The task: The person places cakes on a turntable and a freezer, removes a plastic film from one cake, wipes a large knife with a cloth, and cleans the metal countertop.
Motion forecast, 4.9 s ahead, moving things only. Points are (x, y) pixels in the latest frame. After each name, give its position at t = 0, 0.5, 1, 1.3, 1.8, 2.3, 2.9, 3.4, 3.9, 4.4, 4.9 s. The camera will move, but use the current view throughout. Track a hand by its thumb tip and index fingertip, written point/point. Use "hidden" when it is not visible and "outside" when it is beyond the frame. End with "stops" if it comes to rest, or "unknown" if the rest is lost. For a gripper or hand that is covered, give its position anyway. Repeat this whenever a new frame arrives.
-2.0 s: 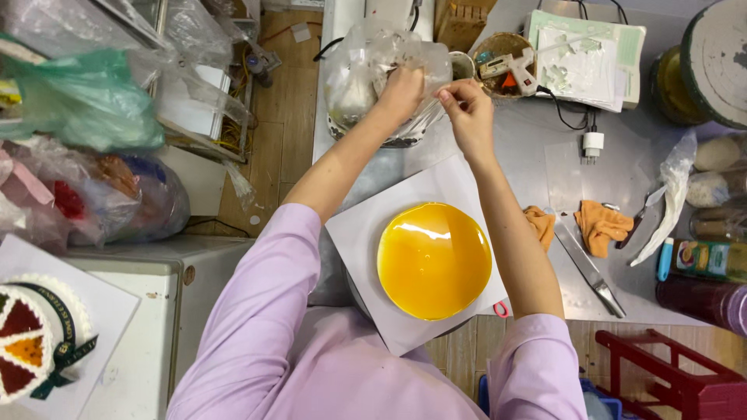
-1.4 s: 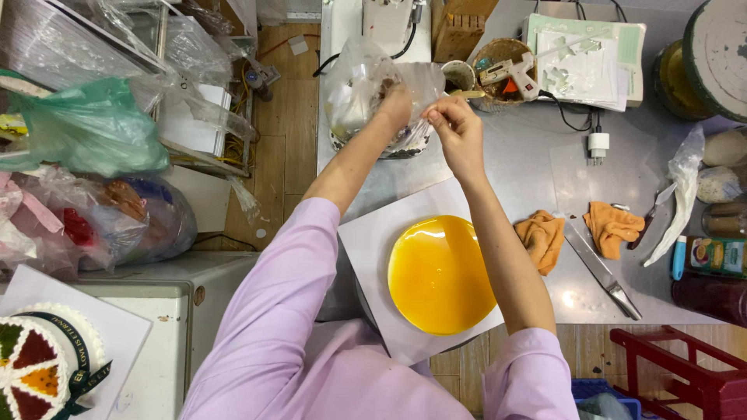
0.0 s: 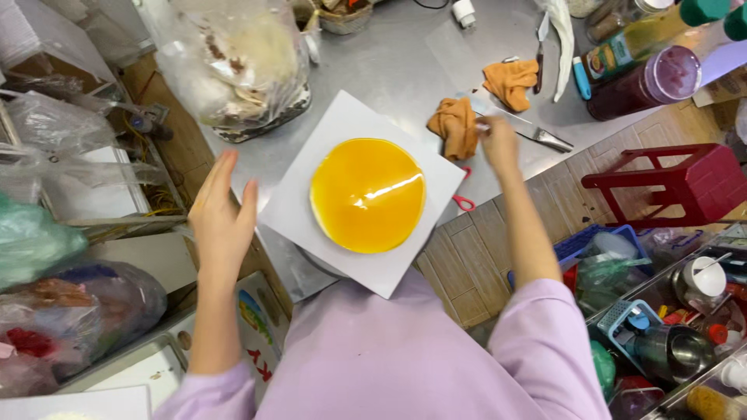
yellow glazed cake on white board and turntable: (366, 195) (382, 207) (415, 213) (415, 213) (415, 213) (415, 213) (415, 213) (415, 213) (415, 213) (393, 222) (395, 225)
orange cloth: (453, 126) (488, 128) (632, 199) (629, 194) (592, 217) (588, 246) (689, 219) (485, 221) (387, 315) (303, 287) (264, 211)
red-handled scissors: (460, 190) (460, 190) (460, 190) (460, 190) (460, 190) (460, 190) (460, 190) (460, 190) (471, 161) (462, 94) (462, 94)
left hand: (252, 181)/(234, 152) (453, 284)/(447, 262) (549, 247)/(542, 209) (496, 192)/(553, 174) (557, 214)/(570, 200) (611, 212)/(649, 204) (559, 237)/(559, 215) (474, 210)/(493, 205) (374, 312)/(381, 298) (336, 275)/(317, 258) (289, 213)/(269, 195)
right hand: (475, 126)/(481, 117) (499, 121)/(502, 114) (730, 162)/(739, 146) outside (650, 230)/(644, 208) (582, 227)/(581, 204) (661, 204)/(632, 198) (506, 275)/(499, 254) (458, 189)/(459, 163) (474, 188)/(437, 186) (471, 221)/(452, 209)

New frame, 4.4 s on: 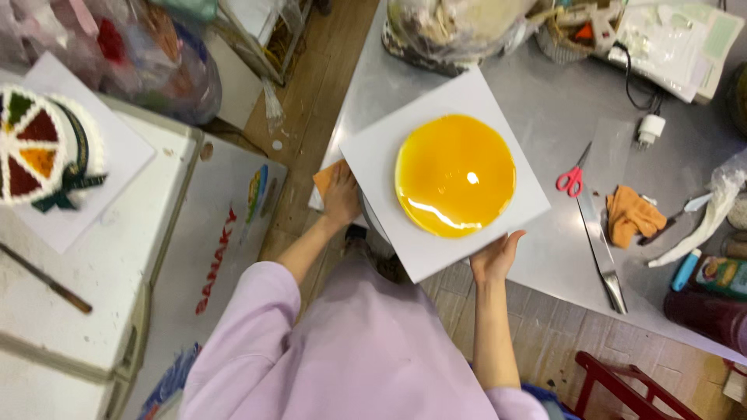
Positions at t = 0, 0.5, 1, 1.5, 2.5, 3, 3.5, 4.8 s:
yellow glazed cake on white board and turntable: (454, 175) (449, 182) (523, 216) (517, 154) (513, 144) stops
orange cloth: (328, 178) (358, 99) (395, 111) (403, 211) (541, 265) (605, 276) (569, 312) (635, 329)
long metal cake knife: (600, 249) (600, 249) (600, 249) (600, 249) (607, 274) (684, 402) (631, 305) (698, 306)
left hand: (359, 193)/(360, 168) (374, 119)/(376, 91) (411, 138)/(419, 110) (412, 238)/(430, 229) (544, 283)/(563, 272) (597, 308)/(629, 300) (575, 318)/(589, 310) (625, 351)/(643, 323)
right hand: (528, 231)/(498, 207) (497, 254)/(490, 236) (554, 288)/(547, 268) (530, 231)/(516, 215) (607, 331)/(615, 317) (604, 412)/(600, 402) (572, 338)/(555, 326) (613, 339)/(593, 330)

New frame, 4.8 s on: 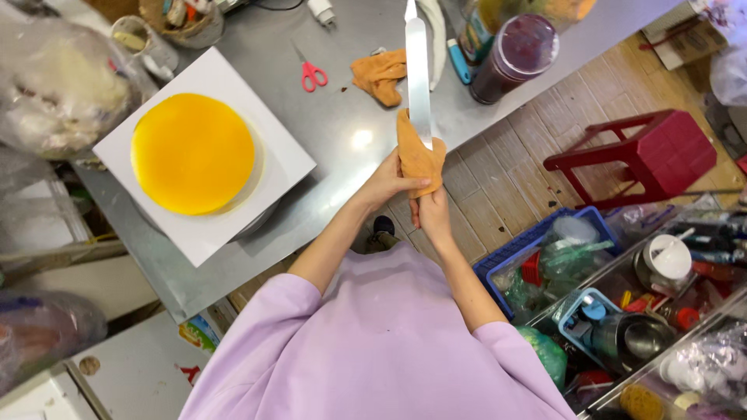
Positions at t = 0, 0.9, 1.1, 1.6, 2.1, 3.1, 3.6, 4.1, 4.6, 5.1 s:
orange cloth: (419, 157) (334, 149) (325, 191) (315, 242) (332, 201) (376, 144) (343, 157) (350, 145) (358, 154) (371, 155)
long metal cake knife: (420, 103) (412, 179) (367, 151) (312, 129) stops
clear plastic sheet: hidden hidden hidden hidden (348, 65) (441, 61) (409, 106) (420, 112) (409, 142) (433, 195)
left hand: (426, 179)/(424, 146) (344, 146)/(330, 139) (331, 191)/(320, 182) (329, 252)/(314, 238) (316, 217)/(327, 196) (388, 175)/(397, 171) (369, 153)/(358, 146) (363, 174)/(359, 154) (389, 156)/(372, 140) (383, 179)/(374, 150)
right hand: (423, 177)/(412, 185) (440, 228)/(441, 215) (402, 197)/(398, 172) (340, 87)/(345, 78) (321, 51)/(326, 46) (450, 83)/(439, 86) (408, 121)/(407, 120) (436, 102)/(429, 117) (403, 132)/(411, 140) (422, 170)/(433, 170)

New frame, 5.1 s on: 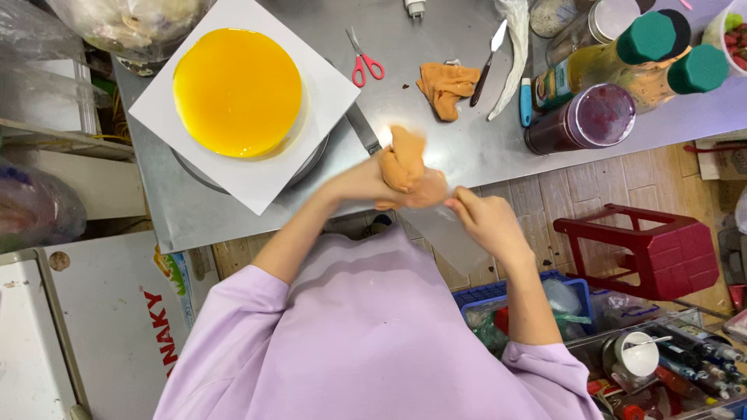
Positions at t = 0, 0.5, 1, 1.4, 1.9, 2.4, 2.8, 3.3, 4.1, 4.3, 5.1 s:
orange cloth: (406, 167) (386, 143) (404, 184) (389, 166) (393, 130) (437, 156) (441, 190) (405, 121) (437, 183) (419, 203) (411, 200)
clear plastic sheet: (449, 228) (453, 205) (524, 157) (458, 175) (475, 158) (461, 151) (500, 141) (515, 159) (500, 140) (551, 141) (532, 137)
left hand: (409, 195)/(411, 163) (405, 150)/(399, 138) (405, 207)/(395, 195) (380, 129)/(386, 142) (373, 124)/(402, 116) (454, 162)/(453, 125) (449, 198)/(435, 126) (370, 117)/(385, 89) (454, 198)/(453, 173) (431, 215)/(432, 198) (421, 197)/(427, 189)
right hand: (449, 201)/(459, 204) (487, 203)/(468, 185) (531, 151)/(535, 153) (456, 160)/(454, 164) (497, 151)/(489, 156) (481, 148)/(467, 167) (522, 136)/(505, 149) (554, 151)/(530, 169) (525, 143)/(504, 164) (595, 146)/(561, 159) (572, 130)/(540, 148)

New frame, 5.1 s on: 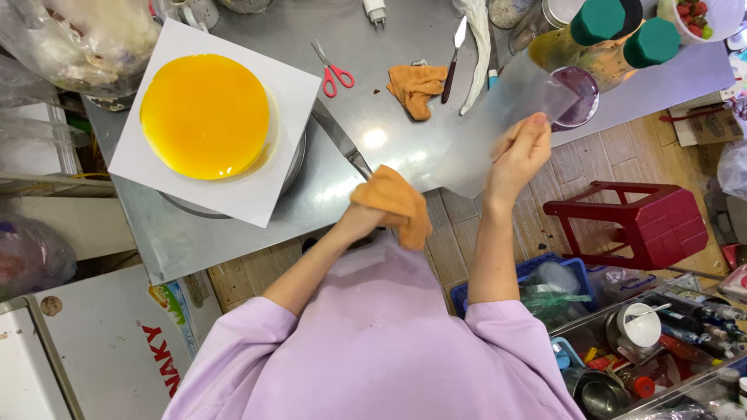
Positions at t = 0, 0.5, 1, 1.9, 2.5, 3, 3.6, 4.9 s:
orange cloth: (394, 203) (377, 191) (393, 170) (389, 162) (409, 212) (397, 144) (365, 160) (321, 201)
orange cloth: (416, 87) (416, 87) (416, 87) (416, 87) (416, 87) (416, 87) (416, 87) (401, 49)
clear plastic sheet: (502, 128) (478, 170) (419, 232) (418, 206) (477, 150) (426, 154) (445, 176) hidden
left hand: (404, 199)/(409, 190) (386, 183)/(390, 170) (387, 153)/(385, 145) (390, 159)/(390, 148) (430, 217)/(430, 208) (411, 172)/(411, 161) (374, 154)/(379, 146) (347, 205)/(354, 191)
right hand: (539, 118)/(512, 138) (490, 143)/(481, 155) (411, 203)/(425, 205) (437, 175)/(439, 196) (510, 141)/(488, 154) (438, 192)/(422, 194) (448, 207)/(444, 226) (414, 108)/(408, 92)

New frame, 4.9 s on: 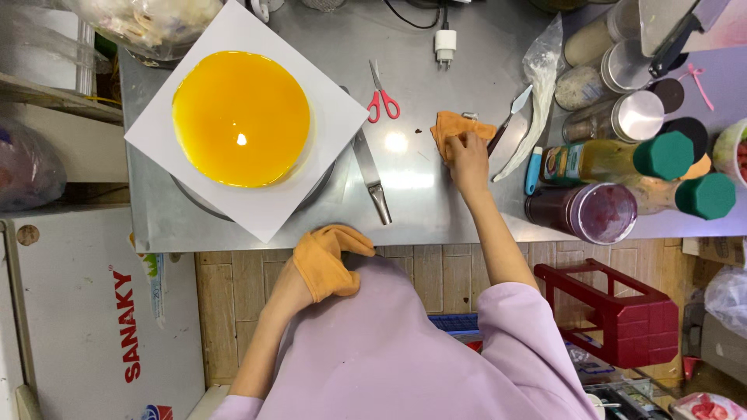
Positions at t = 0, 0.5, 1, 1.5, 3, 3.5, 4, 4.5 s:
orange cloth: (328, 259) (372, 261) (404, 223) (394, 217) (431, 146) (478, 83) (485, 117) (469, 249)
orange cloth: (460, 133) (482, 88) (480, 173) (444, 206) hidden hidden hidden hidden
piping bag of white cream with small palette knife: (538, 96) (538, 96) (538, 96) (538, 96) (570, 144) (631, 235) (595, 246) (557, 274)
small metal piping nozzle: (469, 115) (469, 115) (469, 115) (469, 115) (469, 115) (511, 25) (534, 19) hidden
left hand: (352, 272)/(364, 256) (400, 266)/(385, 241) (422, 246)/(421, 223) (413, 236)/(412, 218) (446, 136)/(445, 122) (500, 69)/(499, 50) (499, 153)/(509, 131) (461, 274)/(474, 260)
right hand: (451, 155)/(450, 138) (457, 112)/(459, 92) (457, 193)/(460, 176) (426, 229)/(428, 217) (516, 221)/(526, 202) (533, 280)/(549, 268) (510, 305)/(522, 290) (460, 329)/(477, 317)

